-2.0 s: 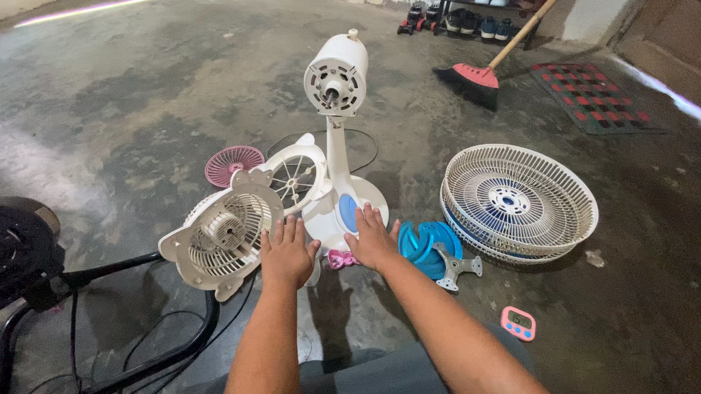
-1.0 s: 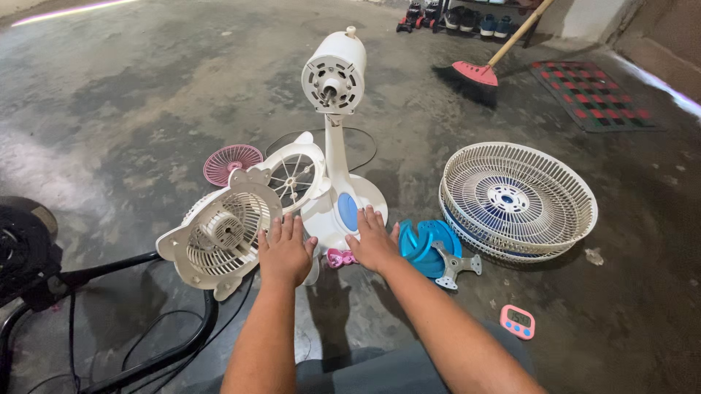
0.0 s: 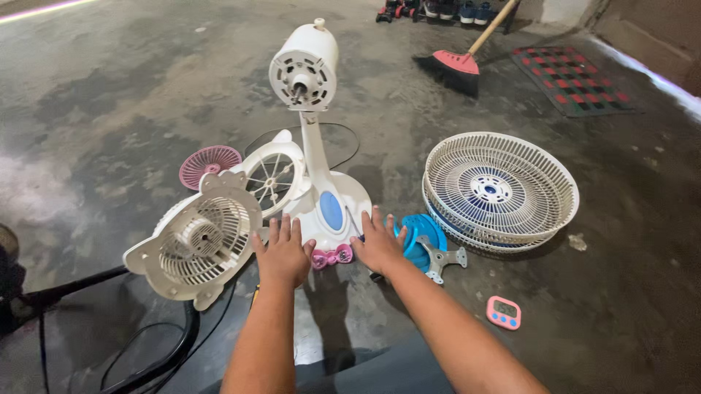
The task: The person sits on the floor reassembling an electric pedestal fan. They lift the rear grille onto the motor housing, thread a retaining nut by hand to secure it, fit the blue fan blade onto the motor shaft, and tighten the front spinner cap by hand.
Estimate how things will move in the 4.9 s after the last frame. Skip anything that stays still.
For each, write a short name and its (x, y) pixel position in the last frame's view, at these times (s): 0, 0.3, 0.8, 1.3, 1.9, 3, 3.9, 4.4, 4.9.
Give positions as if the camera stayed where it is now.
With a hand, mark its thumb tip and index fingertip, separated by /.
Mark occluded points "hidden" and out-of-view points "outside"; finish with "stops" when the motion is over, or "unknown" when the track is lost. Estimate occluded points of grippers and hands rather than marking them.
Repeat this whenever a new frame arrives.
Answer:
cream rear fan grille: (497, 186) (497, 186) (497, 186) (497, 186) (499, 181) (398, 182) (351, 161) (316, 152) (299, 130)
left hand: (311, 242)/(295, 219) (333, 239)/(318, 217) (383, 236)/(371, 212) (422, 249)/(415, 220) (414, 236)/(402, 215) (323, 217)/(317, 206) (267, 196)/(267, 190) (228, 188)/(228, 187) (211, 183)/(201, 183)
right hand: (353, 242)/(366, 213) (377, 241)/(390, 214) (428, 246)/(446, 219) (484, 247)/(483, 228) (479, 257)/(472, 248) (417, 247)/(433, 220) (429, 207)/(442, 201) (411, 184)/(409, 190) (400, 169)/(398, 175)

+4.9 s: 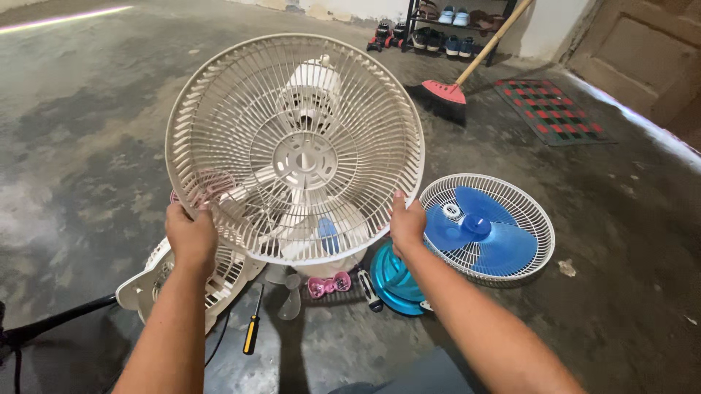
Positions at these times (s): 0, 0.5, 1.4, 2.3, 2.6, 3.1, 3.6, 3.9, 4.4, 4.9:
cream rear fan grille: (300, 154) (304, 144) (300, 127) (305, 124) stops
left hand: (205, 207)/(195, 206) (211, 189)/(194, 176) (210, 187)/(195, 158) (222, 189)/(196, 155) (219, 187)/(201, 149) (227, 191)/(198, 156) (228, 186)/(190, 151) (235, 192)/(200, 163) (227, 187)/(206, 158) (220, 177)/(189, 148)
right hand: (397, 193)/(395, 198) (395, 186)/(392, 194) (393, 176)/(390, 181) (392, 173)/(390, 174) (393, 171)/(390, 171) (391, 168)/(387, 169) (378, 186)/(370, 184) (373, 193)/(365, 191) (378, 184)/(388, 180) (386, 176)/(383, 186)

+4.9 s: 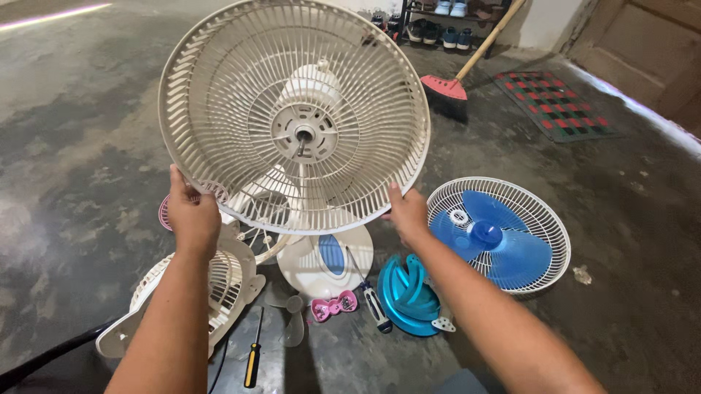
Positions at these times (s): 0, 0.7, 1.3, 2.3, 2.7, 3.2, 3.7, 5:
left hand: (210, 192)/(175, 162) (219, 200)/(185, 170) (234, 209)/(214, 174) (237, 210)/(222, 182) (230, 202)/(212, 175) (222, 194)/(187, 159) (227, 200)/(210, 181) (170, 144)/(169, 134)
right hand: (392, 183)/(389, 193) (397, 180)/(403, 177) (411, 167)/(413, 168) (413, 159)/(425, 140) (409, 164)/(422, 152) (405, 171)/(413, 169) (393, 185)/(398, 180) (423, 134)/(427, 122)

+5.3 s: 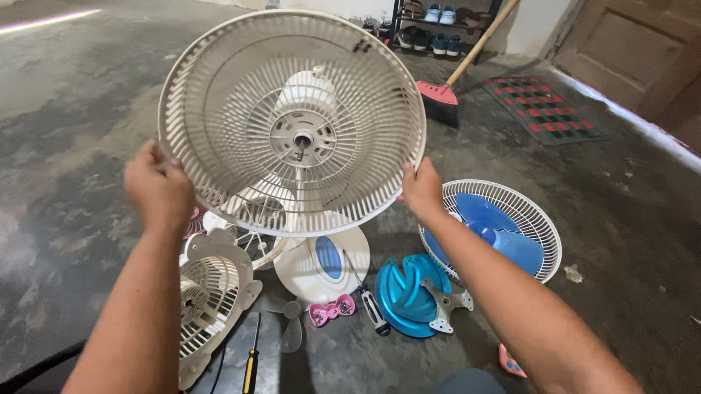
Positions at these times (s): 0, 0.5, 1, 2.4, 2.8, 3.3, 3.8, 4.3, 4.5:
left hand: (173, 161)/(152, 142) (208, 203)/(191, 184) (178, 189)/(175, 157) (181, 194)/(177, 158) (183, 191)/(179, 157) (187, 186)/(181, 157) (182, 180)/(178, 150) stops
right hand: (405, 163)/(410, 169) (383, 198)/(383, 198) (400, 172)/(406, 177) (410, 161)/(412, 152) (410, 159)/(412, 153) (411, 159)/(413, 152) (410, 164)/(412, 158) (413, 158)/(415, 144) (415, 161)/(417, 149)

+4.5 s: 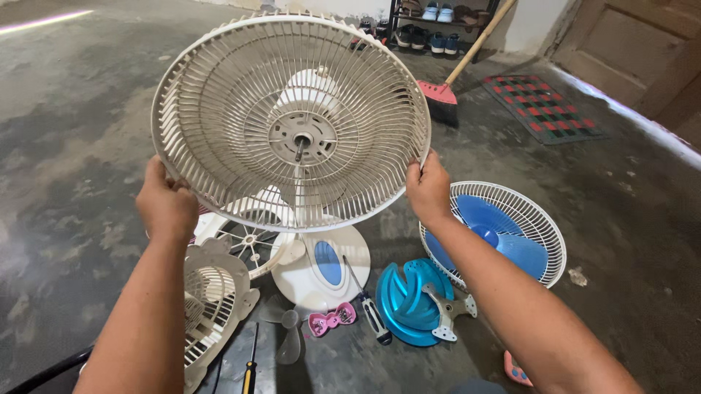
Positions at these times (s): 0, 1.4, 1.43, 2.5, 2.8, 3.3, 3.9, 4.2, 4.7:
left hand: (179, 185)/(172, 158) (162, 144)/(162, 139) (162, 143)/(162, 137) (299, 154)/(297, 170) (298, 161)/(294, 178) (305, 163)/(299, 170) (302, 165)/(294, 179) stops
right hand: (416, 164)/(418, 152) (401, 149)/(412, 124) (403, 147)/(412, 122) (413, 152)/(414, 113) (412, 140)/(413, 109) (419, 162)/(420, 127) (414, 158)/(420, 131) (418, 143)/(419, 112) (416, 120)/(411, 89)

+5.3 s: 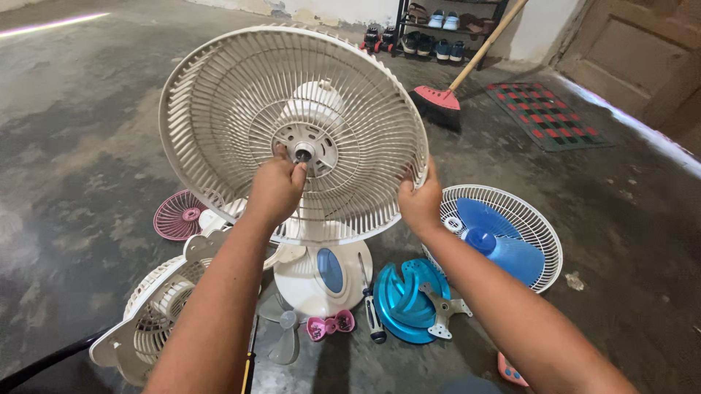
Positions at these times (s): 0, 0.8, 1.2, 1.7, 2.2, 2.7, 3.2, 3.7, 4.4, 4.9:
white front fan grille: (490, 241) (490, 241) (490, 241) (490, 241) (490, 241) (490, 241) (490, 241) (490, 241) (470, 239) (466, 242)
white round retaining nut: (452, 224) (452, 224) (452, 224) (452, 224) (452, 224) (452, 224) (452, 224) (452, 224) (445, 251) (473, 266)
left hand: (304, 166)/(295, 180) (310, 165)/(301, 171) (310, 166)/(307, 177) (296, 215)/(273, 189) (314, 263)/(294, 234) (375, 283)/(360, 252) (415, 292)/(403, 262) (419, 292)/(409, 265) stops
right hand: (411, 180)/(421, 150) (399, 182)/(412, 168) (395, 187)/(408, 170) (378, 224)/(417, 199) (395, 270)/(422, 228) (450, 296)/(470, 262) (479, 306)/(491, 281) (453, 298)/(459, 284) (510, 298)/(505, 289) (452, 291)/(454, 275)

